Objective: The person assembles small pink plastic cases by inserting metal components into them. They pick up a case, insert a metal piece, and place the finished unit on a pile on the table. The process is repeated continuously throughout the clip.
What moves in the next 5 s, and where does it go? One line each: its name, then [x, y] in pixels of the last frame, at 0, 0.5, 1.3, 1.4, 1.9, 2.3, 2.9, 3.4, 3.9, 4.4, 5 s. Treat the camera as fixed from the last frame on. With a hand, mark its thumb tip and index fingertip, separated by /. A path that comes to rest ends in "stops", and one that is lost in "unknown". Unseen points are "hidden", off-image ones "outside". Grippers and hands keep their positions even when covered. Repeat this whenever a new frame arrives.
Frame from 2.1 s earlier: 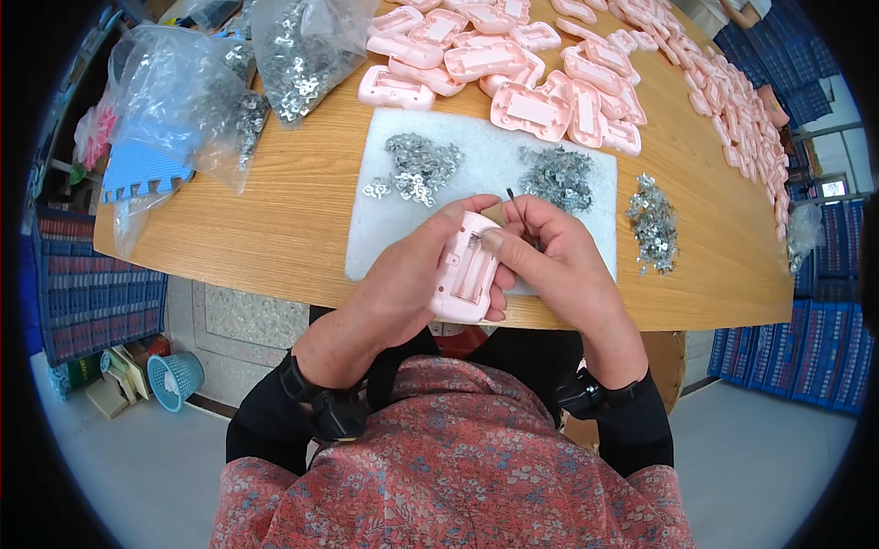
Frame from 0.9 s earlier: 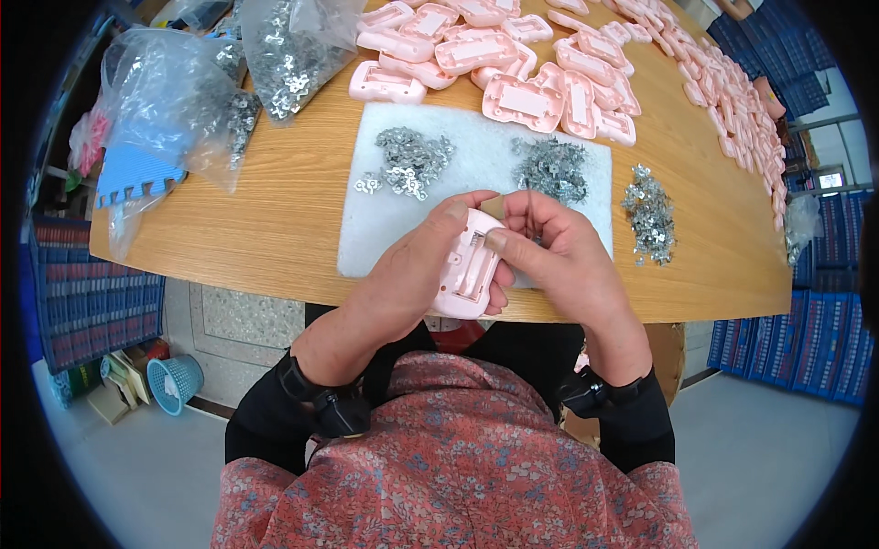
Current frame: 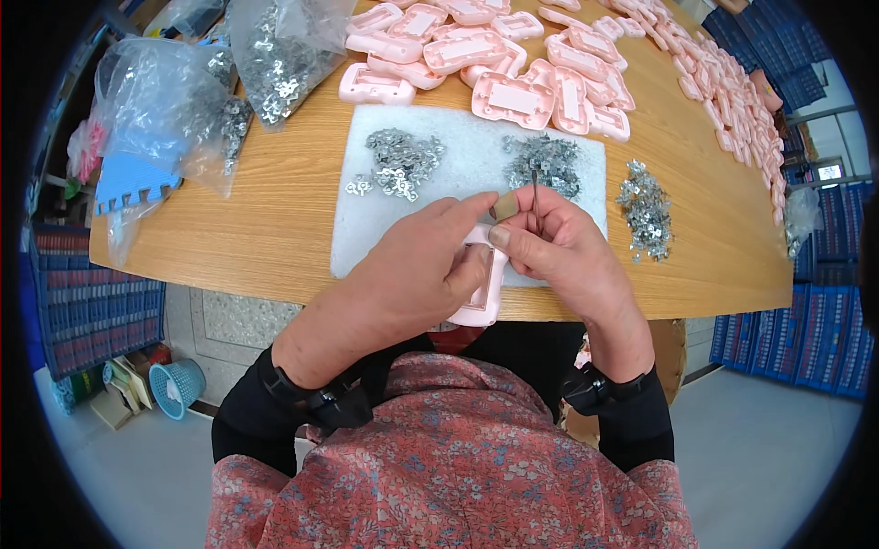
pink plastic case: [478, 277] [433, 250] [497, 233] [518, 241] [452, 283] [436, 251] [440, 251] [460, 262] [477, 272] [479, 281] [484, 284]
thin metal screwdriver: [536, 200] [537, 221] [552, 262] [560, 253] [583, 224] [546, 215] [605, 259] [570, 259] [507, 248] [548, 231] [540, 230]
small metal spring contact: hidden hidden hidden hidden hidden [426, 280] [434, 281] [458, 292] [467, 299] [477, 306] [481, 306]
small metal spring contact: hidden hidden hidden hidden hidden hidden [545, 253] [527, 245] [488, 242] [490, 251] [496, 253]
left hand: [476, 248]/[492, 204] [449, 208]/[483, 209] [472, 204]/[493, 189] [489, 226]/[498, 194] [459, 232]/[497, 239] [418, 178]/[483, 200] [418, 181]/[485, 201] [449, 196]/[505, 214] [470, 210]/[512, 228] [473, 209]/[512, 219] [484, 214]/[515, 223]
right hand: [496, 230]/[497, 223] [485, 233]/[489, 200] [511, 265]/[527, 231] [528, 276]/[539, 244] [562, 234]/[568, 214] [540, 216]/[545, 204] [576, 255]/[583, 244] [541, 255]/[549, 246] [513, 258]/[520, 243] [516, 249]/[504, 239] [513, 253]/[505, 251]

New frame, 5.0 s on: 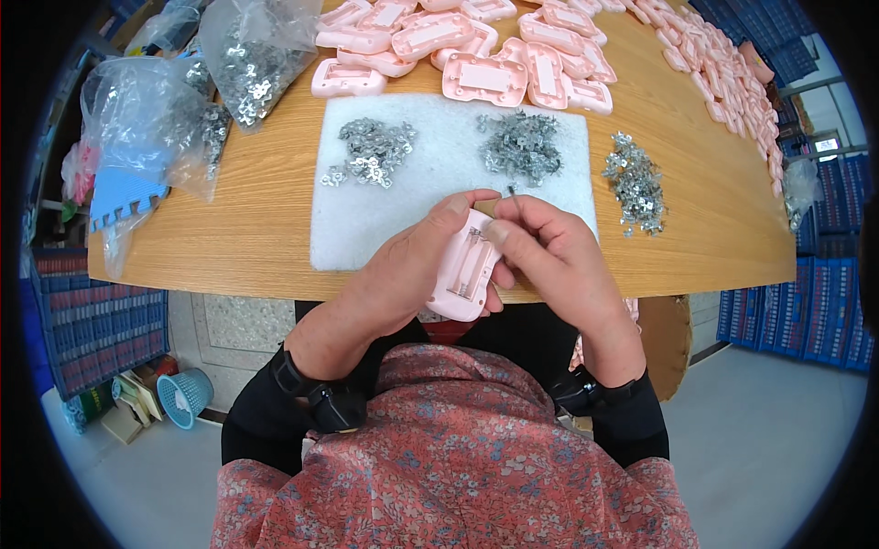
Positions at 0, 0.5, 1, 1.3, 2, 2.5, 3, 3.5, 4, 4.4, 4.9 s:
pink plastic case: [464, 266] [465, 268] [489, 266] [457, 233] [465, 219] [499, 246] [517, 218] [517, 222] [514, 225] [513, 226] [508, 215]
thin metal screwdriver: [518, 207] [520, 211] [556, 211] [549, 240] [538, 285] [584, 226] [594, 219] [596, 225] [596, 230] [591, 228] [614, 225]
left hand: [458, 195]/[495, 203] [461, 195]/[496, 206] [478, 234]/[502, 196] [466, 200]/[500, 195] [478, 180]/[521, 190] [497, 219]/[534, 242] [480, 228]/[491, 217] [477, 229]/[492, 222] [475, 218]/[492, 215] [501, 235]/[503, 211] [499, 222]/[498, 195]
right hand: [491, 232]/[484, 231] [490, 233]/[482, 233] [521, 225]/[513, 215] [516, 238]/[512, 212] [510, 267]/[519, 234] [538, 235]/[523, 220] [550, 217]/[546, 210] [549, 222]/[548, 214] [547, 226]/[547, 221] [546, 228]/[542, 219] [592, 219]/[568, 218]

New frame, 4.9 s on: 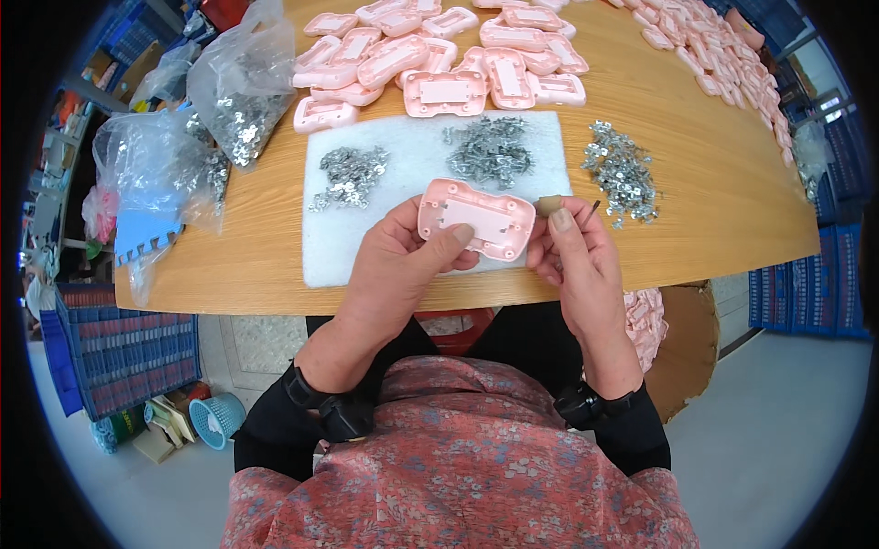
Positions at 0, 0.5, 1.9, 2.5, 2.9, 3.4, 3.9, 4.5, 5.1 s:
pink plastic case: [475, 220] [517, 261] hidden hidden hidden hidden hidden hidden hidden
pink plastic case: [508, 78] [508, 78] [508, 78] [537, 61] [446, 201] [435, 225] [506, 222] [492, 218] [484, 224]
thin metal screwdriver: [588, 215] [602, 231] hidden hidden [523, 231] [630, 233] [606, 252] [598, 244] [582, 218]
small metal contact plate: hidden hidden hidden hidden hidden [610, 211] [569, 240] [543, 230] [542, 223]
left hand: [464, 227]/[467, 202] [477, 265]/[508, 224] [446, 251]/[459, 235] [453, 248]/[463, 233] [441, 169]/[481, 149] [448, 204]/[470, 185] [547, 230]/[548, 203] [533, 230]/[535, 195] [514, 208]/[525, 193]
right hand: [560, 212]/[541, 215] [565, 238]/[554, 231] [565, 124]/[581, 122] [553, 75]/[557, 79] [491, 252]/[476, 234] [615, 228]/[625, 219] [589, 253]/[595, 237] [564, 246]/[572, 236] [551, 235]/[547, 235]

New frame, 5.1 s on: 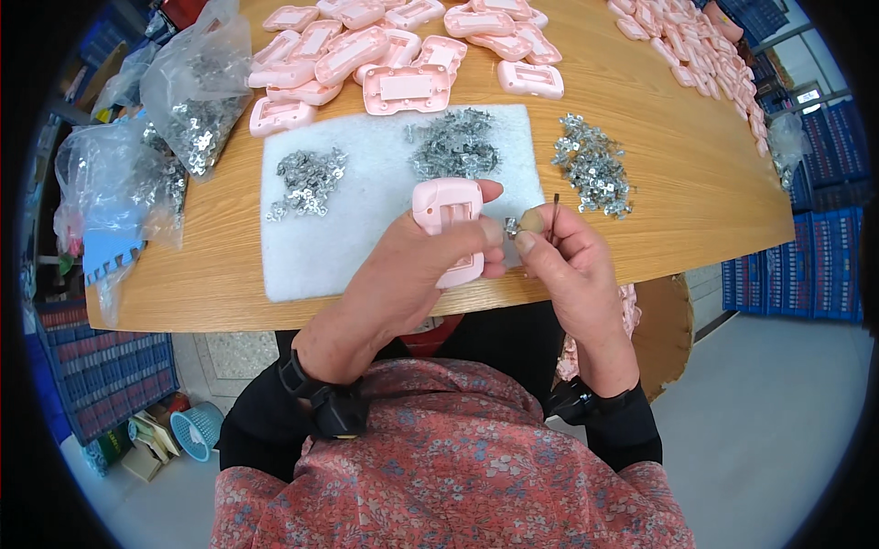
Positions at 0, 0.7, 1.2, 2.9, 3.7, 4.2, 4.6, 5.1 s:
pink plastic case: [449, 231] [468, 194] [462, 267] [475, 273] [437, 237] [506, 236] [423, 314] [372, 257]
thin metal screwdriver: [554, 220] [540, 217] [556, 263] [536, 236] [517, 274] [508, 247] [502, 228] [495, 207]
small metal contact plate: [511, 226] [496, 251] [510, 266] [484, 248] hidden hidden hidden [379, 293]
left hand: [481, 212]/[493, 193] [411, 144]/[486, 138] [468, 216]/[497, 208] [469, 254]/[481, 216] [448, 208]/[483, 202] [458, 224]/[469, 197] [435, 258]/[473, 248] [396, 230]/[424, 210]
right hand: [521, 239]/[517, 238] [504, 253]/[489, 255] [525, 277]/[522, 271] [499, 246]/[509, 239] [489, 265]/[475, 232] [518, 279]/[530, 244] [480, 276]/[481, 247] [490, 207]/[497, 197]

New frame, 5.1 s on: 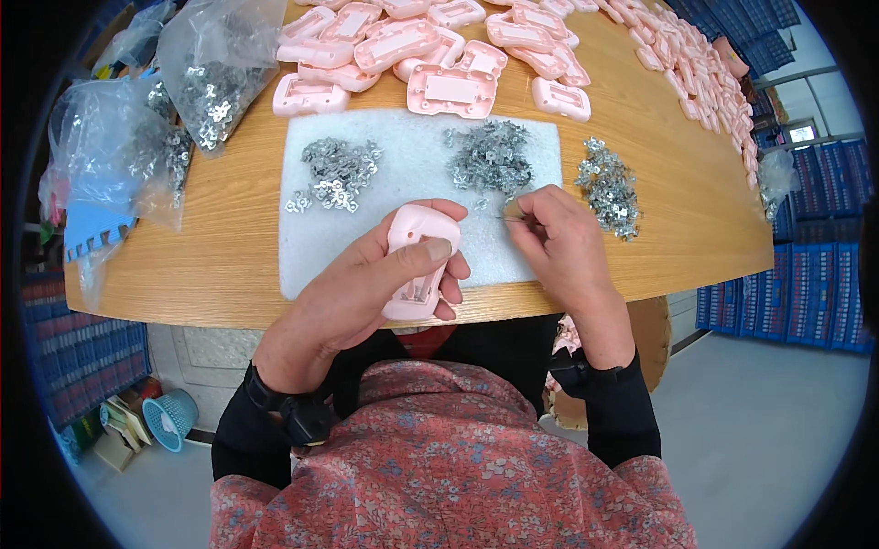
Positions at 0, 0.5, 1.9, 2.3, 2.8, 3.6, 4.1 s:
pink plastic case: [419, 262] [428, 246] [458, 264] [466, 268] [481, 284] [447, 269] [403, 295]
thin metal screwdriver: [522, 220] [534, 219] [498, 236] [532, 228] [540, 233] [537, 234] [516, 218]
small metal contact plate: [415, 298] [427, 281] [464, 292] [466, 298] hidden hidden hidden
small metal spring contact: [479, 206] [479, 206] [472, 234] [478, 241] hidden hidden hidden
left hand: [444, 237]/[463, 217] [461, 227]/[463, 198] [454, 193]/[503, 217] [458, 198]/[503, 218] [475, 262]/[490, 221] [460, 233]/[494, 254] [402, 259]/[427, 227]
right hand: [517, 220]/[526, 211] [516, 221]/[524, 208] [492, 241]/[499, 227] [502, 237]/[500, 215] [503, 248]/[507, 238] [488, 251]/[495, 240] [478, 221]/[481, 204]

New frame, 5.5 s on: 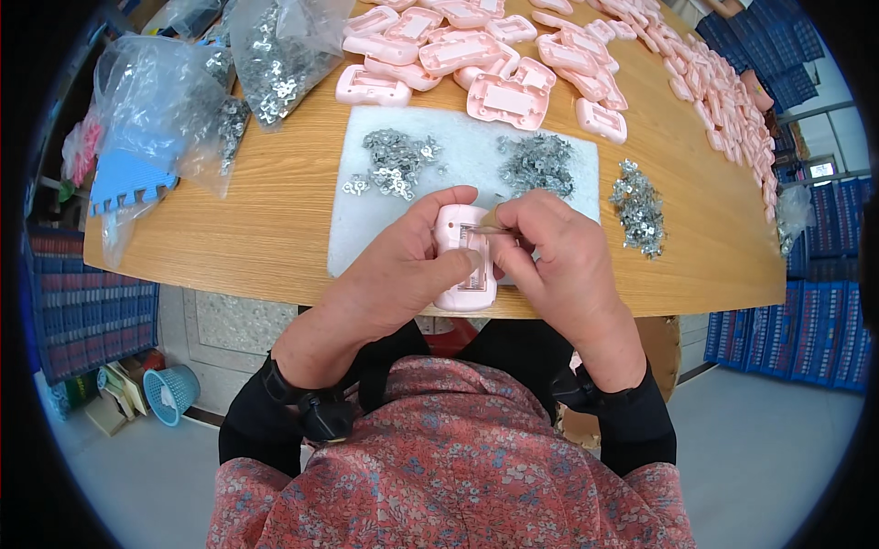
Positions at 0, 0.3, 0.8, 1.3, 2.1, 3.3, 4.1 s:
pink plastic case: [466, 258] [465, 257] [476, 272] [430, 255] [453, 269] hidden hidden
pink plastic case: [508, 102] [508, 102] [508, 102] [508, 102] [508, 102] [513, 53] [520, 244]
thin metal screwdriver: [497, 231] [541, 234] [535, 226] [541, 235] [548, 226] hidden [634, 252]
left hand: [477, 255]/[469, 199] [475, 257]/[477, 204] [476, 258]/[489, 215] [437, 211]/[489, 217] [464, 237]/[511, 245] [511, 57]/[510, 44] [527, 209]/[552, 224]
right hand: [497, 239]/[506, 226] [513, 236]/[514, 214] [496, 244]/[501, 239] [498, 246]/[494, 213] [508, 248]/[497, 233] [665, 332]/[666, 324] [625, 252]/[630, 246]

